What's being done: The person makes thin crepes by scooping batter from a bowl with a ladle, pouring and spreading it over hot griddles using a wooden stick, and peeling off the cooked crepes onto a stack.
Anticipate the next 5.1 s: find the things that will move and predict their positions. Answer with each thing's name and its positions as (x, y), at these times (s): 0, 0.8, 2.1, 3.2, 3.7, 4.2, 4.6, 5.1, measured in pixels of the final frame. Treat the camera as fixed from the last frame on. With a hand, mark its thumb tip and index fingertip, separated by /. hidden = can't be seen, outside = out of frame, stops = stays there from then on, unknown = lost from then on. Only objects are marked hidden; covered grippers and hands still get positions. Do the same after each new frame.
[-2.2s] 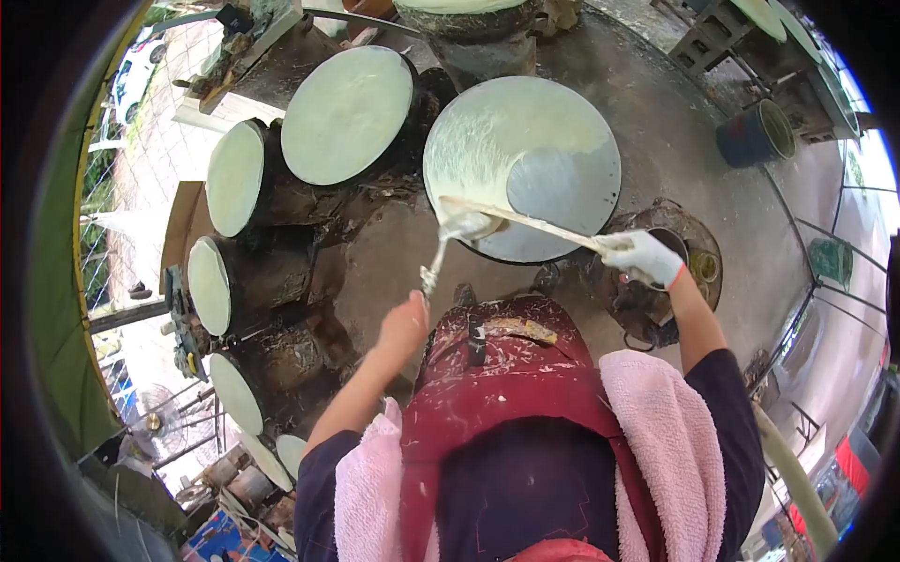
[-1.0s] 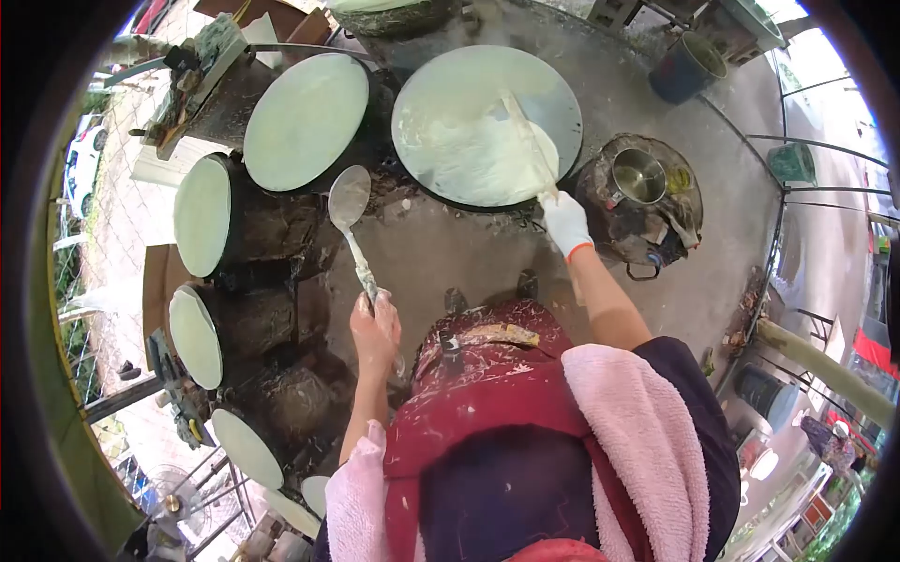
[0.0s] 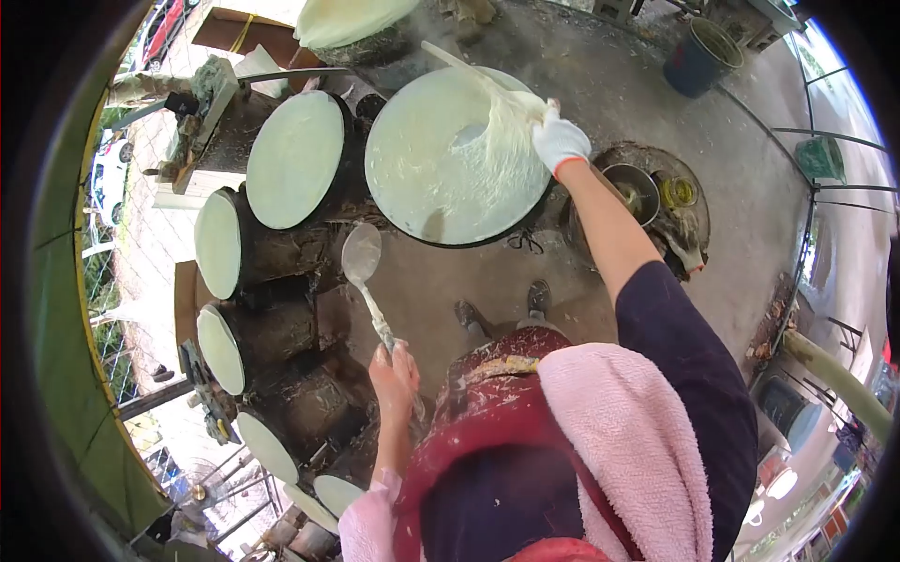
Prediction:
metal ladle: (378, 318) (385, 283) (383, 232) (219, 376) (199, 361) (171, 336) (170, 340) (168, 322)
long wooden spreading stick: (517, 107) (544, 199) (544, 224) (281, 289) (235, 215) (194, 201) (178, 223) (153, 176)
thin round cooked crepe: (218, 244) (218, 244) (218, 244) (218, 244) (218, 244) (218, 244) (210, 252) (195, 211)
left hand: (397, 340)/(406, 348) (404, 308)/(414, 317) (373, 246)/(384, 248) (223, 382)/(226, 380) (202, 375)/(204, 374) (174, 353)/(173, 347) (172, 354)/(172, 350) (169, 335)/(169, 337)
right hand: (536, 121)/(555, 103) (566, 229)/(558, 222) (537, 250)/(535, 237) (309, 311)/(306, 285) (250, 223)/(248, 205) (206, 213)/(206, 185) (190, 227)/(190, 215) (156, 190)/(162, 177)

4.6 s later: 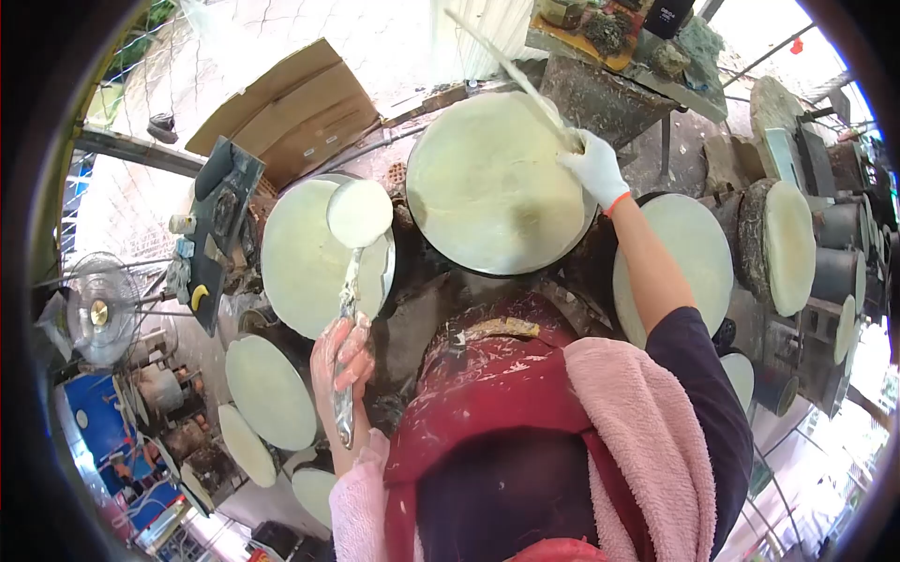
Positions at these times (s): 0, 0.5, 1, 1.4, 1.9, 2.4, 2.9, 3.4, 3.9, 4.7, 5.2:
metal ladle: (349, 288) (356, 224) (495, 199) (550, 190) (550, 173) (419, 96) (373, 196) (360, 238) (377, 268) (378, 262) (406, 251)
long wooden spreading stick: (537, 101) (758, 189) (847, 232) (777, 231) (725, 218) (560, 200) (517, 192) (565, 176) (528, 172) (509, 172) (504, 195)
thin round cooked crepe: (498, 183) (640, 214) (803, 255) (788, 247) stops
left hand: (335, 323)/(353, 328) (334, 250)/(337, 261) (461, 215)/(474, 227) (520, 208)/(539, 221) (557, 190)/(543, 195) (442, 145)/(427, 133) (381, 230)/(387, 232) (372, 262)/(377, 275) (392, 287)/(397, 295) (391, 278)/(391, 288) (411, 286)/(401, 288)
right hand: (563, 156)/(568, 135) (743, 211)/(741, 194) (849, 252)/(851, 241) (785, 256)/(790, 244) (721, 268)/(729, 256) (556, 246)/(569, 234) (529, 236)/(536, 223) (565, 224)/(567, 211) (564, 208)/(559, 200) (563, 190)/(553, 183) (562, 206)/(552, 200)

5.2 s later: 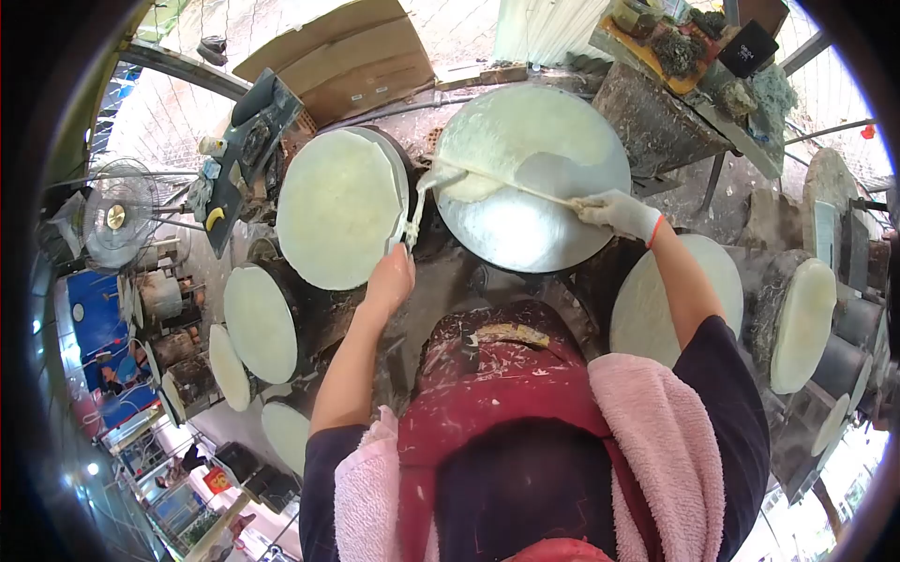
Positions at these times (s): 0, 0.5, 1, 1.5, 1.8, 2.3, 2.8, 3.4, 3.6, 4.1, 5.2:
metal ladle: (415, 222) (403, 267) (334, 284) (386, 311) (414, 318) (419, 326) (411, 309) (415, 284) (425, 289) (487, 209) (344, 313)
long wooden spreading stick: (527, 190) (506, 250) (516, 272) (536, 288) (601, 237) (616, 169) (621, 253) (607, 264) (574, 259) (604, 285) (531, 283)
left hand: (411, 258)/(402, 257) (395, 303)/(394, 295) (338, 316)/(343, 318) (397, 340)/(401, 343) (427, 348)/(429, 352) (434, 355)/(437, 358) (426, 339)/(429, 345) (426, 311)/(430, 317) (437, 312)/(441, 317) (494, 225)/(491, 229) (334, 332)/(342, 347)
right hand: (584, 217)/(575, 207) (496, 288)/(494, 289) (505, 286)/(499, 294) (545, 307)/(554, 309) (599, 277)/(604, 281) (627, 191)/(644, 172) (607, 279)/(608, 266) (602, 293)/(601, 282) (593, 295)/(593, 281) (591, 328)/(599, 311) (546, 324)/(554, 303)

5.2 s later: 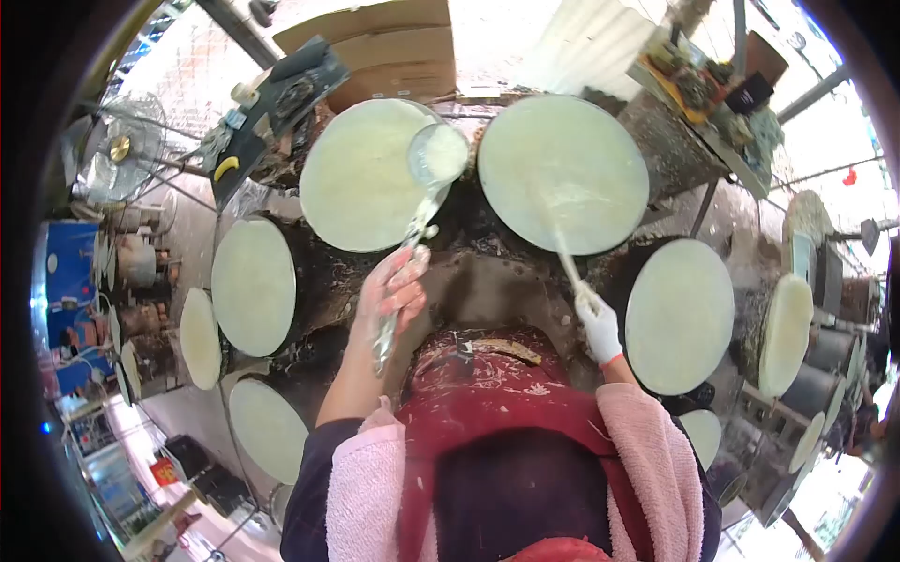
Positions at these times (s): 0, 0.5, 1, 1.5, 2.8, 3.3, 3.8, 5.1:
metal ladle: (418, 228) (256, 352) (323, 489) (335, 545) (310, 541) (326, 550) (325, 510) outside
long wooden spreading stick: (565, 260) (434, 137) (360, 90) (140, 323) (204, 390) (215, 442) (319, 484) (318, 539)
thin round cooked crepe: (371, 176) (376, 174) (377, 166) (238, 253) (201, 338) stops
left hand: (397, 250)/(407, 264) (261, 370)/(268, 374) (332, 499)/(335, 503) (342, 546)/(343, 543) (321, 548)/(319, 551) (331, 552)/(335, 551) (338, 520)/(341, 519) outside
right hand: (579, 298)/(583, 282) (424, 160)/(434, 142) (388, 131)/(389, 122) (171, 305)/(159, 294) (199, 374)/(195, 375) (230, 434)/(219, 422) (343, 502)/(336, 486) (374, 548)/(360, 533)

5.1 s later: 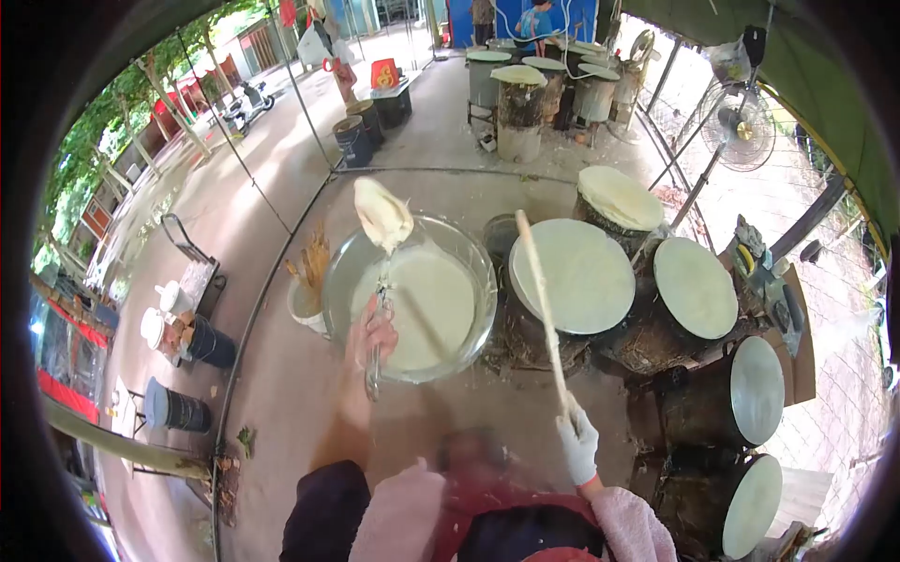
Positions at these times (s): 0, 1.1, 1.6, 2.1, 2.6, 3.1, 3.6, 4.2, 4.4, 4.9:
metal ladle: (382, 281) (774, 359) (784, 391) (787, 328) (775, 333) (766, 329) (755, 339) (750, 336) (756, 341) (738, 385)
long wooden spreading stick: (548, 330) (750, 454) (773, 425) (770, 410) (772, 394) (780, 397) (783, 396) (770, 395) (780, 388) (766, 429)
left hand: (367, 299)/(380, 309) (767, 353)/(769, 366) (786, 395)/(780, 397) (782, 339)/(778, 340) (772, 340)/(767, 343) (766, 340)/(761, 346) (754, 350)/(750, 356) (748, 346)/(744, 345) (750, 351)/(747, 346) (729, 387)/(726, 383)
right hand: (559, 419)/(569, 398) (731, 483)/(732, 482) (759, 440)/(760, 447) (760, 416)/(758, 421) (768, 414)/(765, 414) (779, 419)/(776, 418) (783, 418)/(777, 418) (782, 424)/(776, 422) (783, 418)/(778, 415) (766, 445)/(760, 439)

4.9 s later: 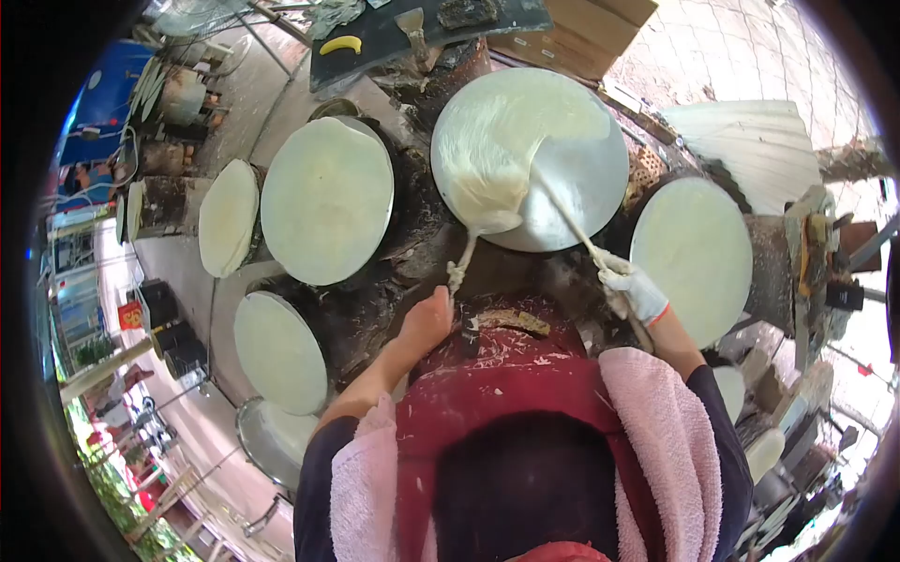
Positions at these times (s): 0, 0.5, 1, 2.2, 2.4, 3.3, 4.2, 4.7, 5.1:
metal ladle: (465, 257) (343, 251) (363, 278) (433, 285) (446, 281) (535, 149) (478, 235) (285, 367) (252, 423)
long wooden spreading stick: (585, 242) (472, 224) (528, 223) (611, 137) (611, 185) (594, 234) (569, 231) (474, 248) (407, 225)
left hand: (445, 298)/(438, 296) (350, 288)/(351, 295) (379, 312)/(383, 318) (450, 314)/(452, 321) (463, 310)/(464, 318) (542, 160)/(538, 170) (457, 258)/(474, 273) (287, 381)/(296, 387) (255, 433)/(258, 436)
right hand: (603, 275)/(589, 263) (468, 247)/(474, 248) (531, 270)/(539, 276) (611, 154)/(626, 134) (615, 236)/(625, 216) (606, 294)/(611, 276) (584, 283)/(588, 263) (523, 301)/(530, 272) (441, 267)/(454, 240)

